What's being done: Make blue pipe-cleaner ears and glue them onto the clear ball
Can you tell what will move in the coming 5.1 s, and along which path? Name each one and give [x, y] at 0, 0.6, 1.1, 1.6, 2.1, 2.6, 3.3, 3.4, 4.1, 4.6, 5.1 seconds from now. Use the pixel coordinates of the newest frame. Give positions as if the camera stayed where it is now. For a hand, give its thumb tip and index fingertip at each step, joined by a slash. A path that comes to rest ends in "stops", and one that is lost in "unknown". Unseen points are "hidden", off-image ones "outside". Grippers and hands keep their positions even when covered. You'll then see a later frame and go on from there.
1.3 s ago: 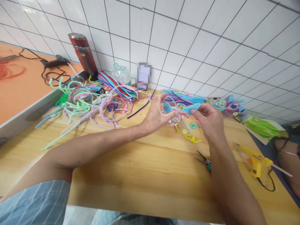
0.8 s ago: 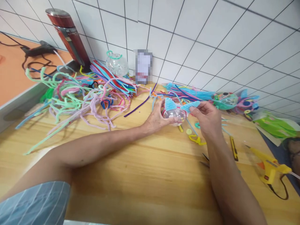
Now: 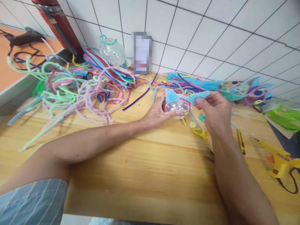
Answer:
blue pipe-cleaner ear: [197, 97] [197, 97] [202, 101] [209, 95] [200, 99] [196, 98] [196, 98] [196, 98] [199, 99] stops
left hand: [182, 112]/[175, 95] [185, 115]/[178, 95] [184, 114]/[178, 99] [183, 114]/[178, 98] [185, 115]/[179, 98] [184, 115]/[179, 100] [183, 115]/[178, 98] [182, 115]/[178, 98] [183, 115]/[178, 100] [183, 113]/[179, 104] [183, 113]/[180, 100]
right hand: [193, 97]/[201, 100] [193, 98]/[203, 100] [200, 100]/[205, 92] [205, 98]/[214, 93] [199, 98]/[204, 98] [196, 96]/[198, 97] [196, 95]/[199, 97] [196, 96]/[199, 97] [199, 94]/[205, 97] [202, 96]/[206, 96] [201, 97]/[205, 96]

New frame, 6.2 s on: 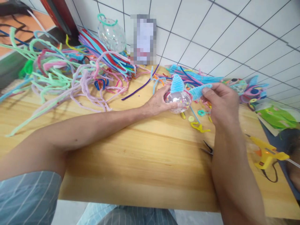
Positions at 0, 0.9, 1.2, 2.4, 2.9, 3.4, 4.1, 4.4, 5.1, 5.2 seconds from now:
blue pipe-cleaner ear: [199, 92] [206, 92] [201, 91] [187, 83] [201, 74] [203, 76] [186, 79] [186, 79] [198, 77] [201, 78]
right hand: [200, 89]/[204, 92] [210, 90]/[211, 82] [207, 91]/[207, 83] [193, 76]/[187, 71] [203, 67]/[205, 56] [213, 75]/[210, 64] [191, 72]/[189, 68] [191, 71]/[187, 71] [207, 68]/[200, 66] [210, 70]/[206, 67]

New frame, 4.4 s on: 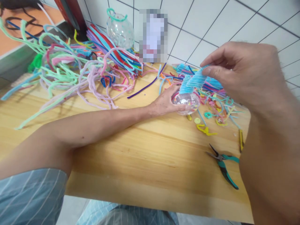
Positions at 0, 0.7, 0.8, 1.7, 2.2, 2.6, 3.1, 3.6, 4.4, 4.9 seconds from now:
blue pipe-cleaner ear: [197, 79] [210, 78] [213, 78] [211, 95] [209, 96] [208, 96] stops
right hand: [203, 71]/[199, 70] [221, 69]/[214, 65] [224, 71]/[220, 67] [218, 96]/[218, 96] [217, 94]/[213, 95] [214, 95]/[212, 95] [213, 96]/[213, 96] [212, 96]/[209, 95] [203, 94]/[209, 100] [202, 96]/[203, 100]

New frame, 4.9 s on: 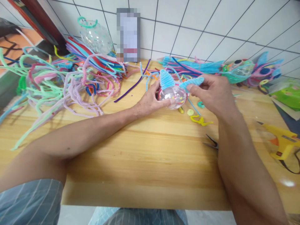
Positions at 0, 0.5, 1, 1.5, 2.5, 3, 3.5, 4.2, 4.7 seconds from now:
clear ball with lavender pipe-cleaner cap: [172, 97] [173, 97] [171, 97] [178, 105] [180, 111] [179, 111] [181, 111] stops
blue pipe-cleaner ear: [191, 83] [191, 83] [191, 84] [198, 112] [197, 125] [194, 118] [180, 125] stops
left hand: [177, 103]/[172, 84] [177, 103]/[174, 83] [178, 105]/[172, 83] [176, 122]/[174, 94] [175, 130]/[179, 107] [172, 130]/[174, 98] [176, 122]/[178, 118] [176, 117]/[177, 115] [174, 118]/[178, 116]
right hand: [186, 86]/[190, 90] [186, 86]/[190, 91] [182, 91]/[188, 87] [180, 117]/[191, 91] [180, 125]/[192, 102] [173, 124]/[190, 100] [174, 122]/[189, 100] [185, 121]/[189, 117] [184, 123]/[189, 114]

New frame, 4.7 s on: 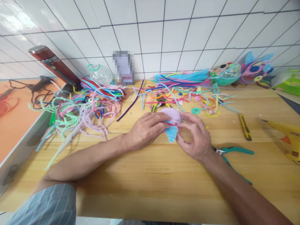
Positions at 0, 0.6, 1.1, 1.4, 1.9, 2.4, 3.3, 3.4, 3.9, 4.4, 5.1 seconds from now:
yellow utility knife: [244, 126] [244, 126] [231, 123] [221, 120] [205, 120] [193, 125] [204, 122] [204, 122] [206, 120] [210, 121] [206, 119]
right hand: [176, 133]/[175, 125] [246, 125]/[249, 127] unknown

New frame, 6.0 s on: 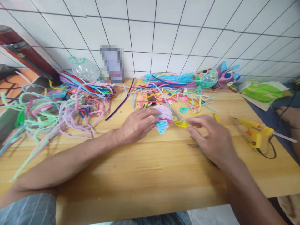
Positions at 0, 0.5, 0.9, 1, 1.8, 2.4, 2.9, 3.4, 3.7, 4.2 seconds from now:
blue pipe-cleaner ear: [161, 126] [162, 127] [162, 127] [162, 127] [164, 119] [165, 117] [165, 113] [166, 113] [164, 116] [160, 121]
left hand: [156, 125]/[159, 122] [156, 123]/[158, 122] [156, 123]/[159, 122] [156, 123]/[159, 122] [159, 119]/[159, 118] [158, 117]/[158, 118] [157, 115]/[157, 116] [158, 115]/[158, 117] [157, 116]/[158, 117] [162, 128]/[161, 115]
right hand: [190, 126]/[187, 121] [169, 124]/[166, 124] [169, 124]/[166, 125] [169, 124]/[166, 125] [167, 121]/[166, 121] [166, 119]/[168, 120] [166, 117]/[168, 119] [166, 117]/[169, 119] [159, 127]/[167, 109] [156, 128]/[164, 109]

